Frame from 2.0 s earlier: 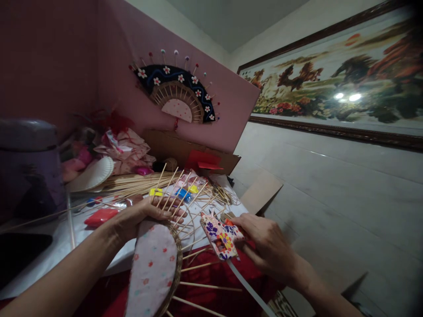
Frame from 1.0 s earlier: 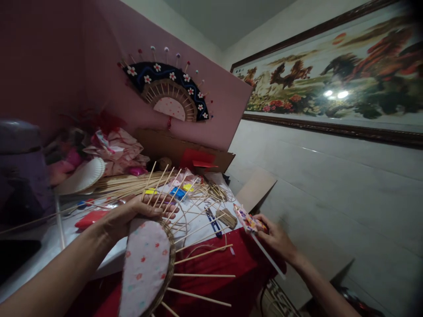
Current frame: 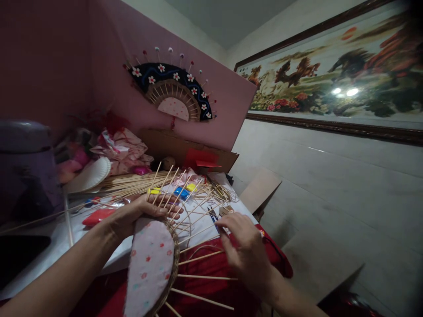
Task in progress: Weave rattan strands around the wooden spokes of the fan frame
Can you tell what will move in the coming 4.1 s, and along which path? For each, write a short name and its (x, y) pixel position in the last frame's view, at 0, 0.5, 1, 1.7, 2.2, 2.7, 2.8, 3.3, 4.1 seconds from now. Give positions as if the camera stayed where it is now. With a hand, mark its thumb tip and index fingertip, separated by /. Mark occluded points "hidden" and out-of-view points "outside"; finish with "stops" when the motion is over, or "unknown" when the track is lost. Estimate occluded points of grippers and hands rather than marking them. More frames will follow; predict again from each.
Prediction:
right hand: (225, 228)/(218, 227) (196, 230)/(193, 226) (199, 225)/(195, 227) (202, 220)/(198, 220) (203, 220)/(192, 213) (209, 219)/(201, 215) (209, 219)/(201, 213) (205, 216)/(201, 208) (208, 201)/(202, 205)

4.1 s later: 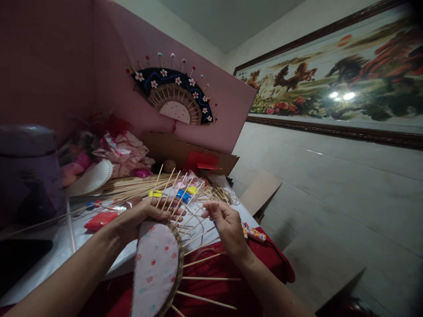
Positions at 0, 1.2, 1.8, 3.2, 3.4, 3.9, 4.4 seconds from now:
right hand: (210, 204)/(204, 208) (200, 213)/(196, 210) (197, 212)/(197, 214) (199, 210)/(197, 208) (204, 207)/(200, 205) (199, 212)/(198, 210) (215, 201)/(215, 202)

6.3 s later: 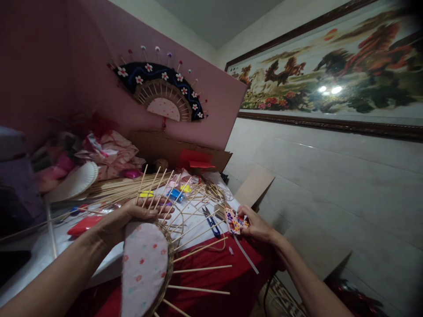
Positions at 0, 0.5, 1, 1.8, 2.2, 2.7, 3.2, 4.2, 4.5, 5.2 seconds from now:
floral hot glue gun: (235, 222) (238, 216) (244, 206) (209, 210) (212, 210) (215, 214) (214, 217) stops
right hand: (244, 230)/(241, 220) (242, 225)/(240, 214) (238, 218)/(246, 228) (207, 220)/(220, 238) (211, 219)/(224, 238) (212, 225)/(223, 236) (212, 228)/(230, 240) (214, 233)/(222, 244) unknown

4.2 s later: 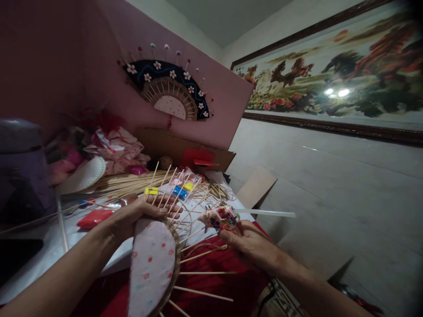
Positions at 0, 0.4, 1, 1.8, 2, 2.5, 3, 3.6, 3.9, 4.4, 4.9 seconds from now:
floral hot glue gun: (221, 217) (221, 218) (220, 218) (220, 217) (219, 217) (219, 218) (219, 218) (219, 217) (221, 217) (226, 212) (252, 201)

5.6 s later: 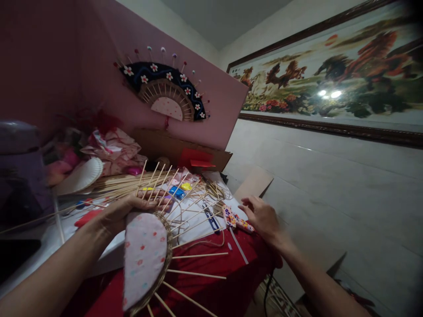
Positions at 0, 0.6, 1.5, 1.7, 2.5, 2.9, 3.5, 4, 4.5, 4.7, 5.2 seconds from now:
thin tan rattan strand: (181, 210) (183, 213) (190, 211) stops
right hand: (240, 207)/(238, 205) (183, 222)/(185, 221) (197, 215)/(193, 217) (199, 214)/(196, 216) (199, 215)/(195, 216) (198, 216)/(194, 216) (197, 216)/(193, 215) (198, 216)/(192, 213) stops

